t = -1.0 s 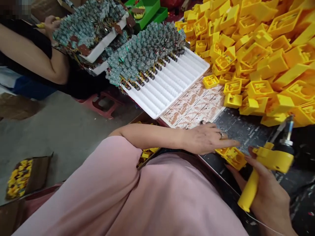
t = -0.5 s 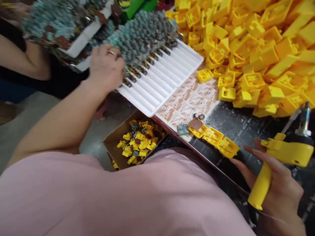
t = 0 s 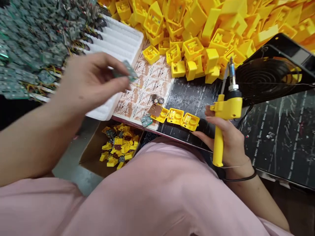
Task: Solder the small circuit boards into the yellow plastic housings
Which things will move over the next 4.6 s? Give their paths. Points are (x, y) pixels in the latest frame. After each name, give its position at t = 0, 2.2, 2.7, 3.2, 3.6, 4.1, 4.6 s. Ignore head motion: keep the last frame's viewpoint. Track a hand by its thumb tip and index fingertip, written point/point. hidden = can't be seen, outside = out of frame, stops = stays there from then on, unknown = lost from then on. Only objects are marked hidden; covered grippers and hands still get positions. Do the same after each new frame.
yellow soldering gun: (227, 109) hidden (228, 147) (235, 142) (224, 141) (233, 140) (242, 138)
left hand: (139, 82)/(138, 78) (186, 119)/(178, 122) (185, 118)/(177, 122) (186, 117)/(178, 121) (188, 111)/(180, 116) stops

